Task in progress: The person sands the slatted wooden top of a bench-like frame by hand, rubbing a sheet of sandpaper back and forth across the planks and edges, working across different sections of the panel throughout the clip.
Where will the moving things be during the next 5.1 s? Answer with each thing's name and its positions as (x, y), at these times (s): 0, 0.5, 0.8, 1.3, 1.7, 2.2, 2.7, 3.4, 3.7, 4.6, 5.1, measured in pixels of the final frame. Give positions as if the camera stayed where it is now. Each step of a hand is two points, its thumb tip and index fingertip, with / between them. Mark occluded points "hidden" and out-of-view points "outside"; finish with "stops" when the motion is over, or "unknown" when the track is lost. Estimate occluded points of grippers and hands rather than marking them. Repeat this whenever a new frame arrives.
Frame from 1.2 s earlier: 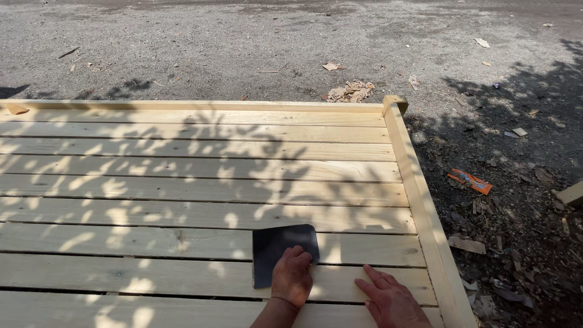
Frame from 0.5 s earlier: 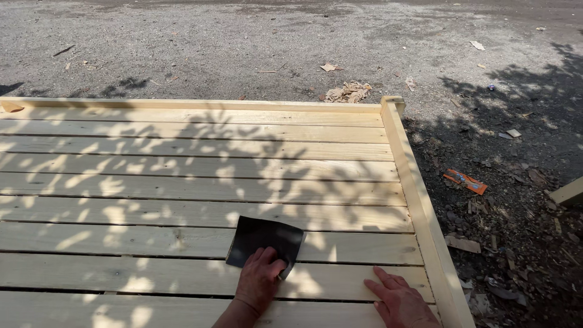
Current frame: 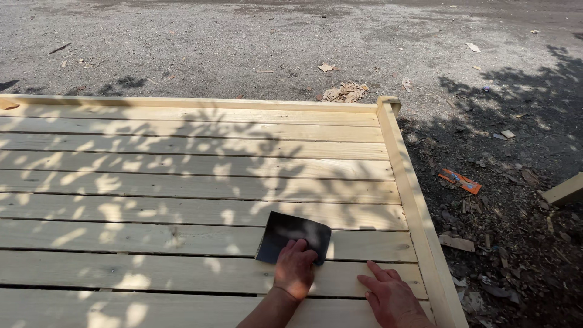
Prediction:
dark gray sandpaper sheet: (292, 240) (198, 242) (293, 240) (287, 236) (293, 229) (244, 223) (365, 226) (307, 240) (307, 239) (330, 235) (330, 244)
left hand: (308, 264)/(312, 263) (212, 260)/(225, 252) (300, 263)/(311, 261) (301, 253)/(291, 220) (316, 235)/(311, 215) (275, 221)/(269, 205) (378, 242)/(380, 223) (335, 259)/(323, 226) (337, 259)/(323, 225) (361, 263)/(352, 228) (359, 274)/(345, 232)
right hand: (371, 296)/(361, 276) (383, 281)/(374, 265) (393, 274)/(390, 263) (389, 277)/(385, 267) (389, 274)/(384, 262) (381, 279)/(383, 259) (391, 268)/(399, 250) (384, 267)/(386, 256) (403, 249)/(388, 252) (426, 243)/(426, 271) (413, 242)/(414, 268)

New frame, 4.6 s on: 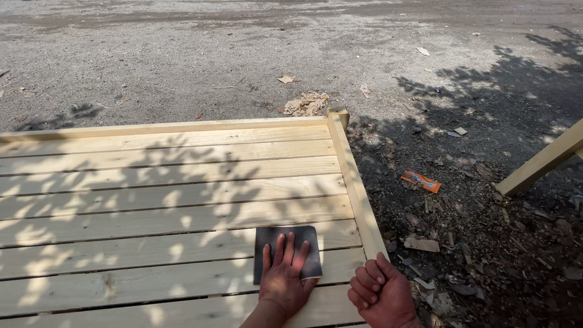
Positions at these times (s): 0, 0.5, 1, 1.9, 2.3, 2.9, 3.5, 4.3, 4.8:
dark gray sandpaper sheet: (287, 254) (287, 264) (191, 258) (259, 258) (224, 258) (293, 252) (309, 256) (325, 272) (335, 310)
left hand: (320, 280)/(309, 244) (319, 292)/(301, 250) (230, 252)/(218, 231) (280, 270)/(276, 245) (248, 265)/(248, 244) (315, 264)/(312, 240) (329, 267)/(328, 243) (346, 295)/(355, 268) (356, 325)/(368, 305)
right hand: (379, 252)/(380, 282) (368, 252)/(370, 280) (367, 257)/(359, 276) (351, 265)/(334, 279) (357, 270)/(344, 286) (362, 264)/(344, 279) (366, 261)/(347, 274) (416, 254)/(391, 255) (402, 249)/(381, 255)

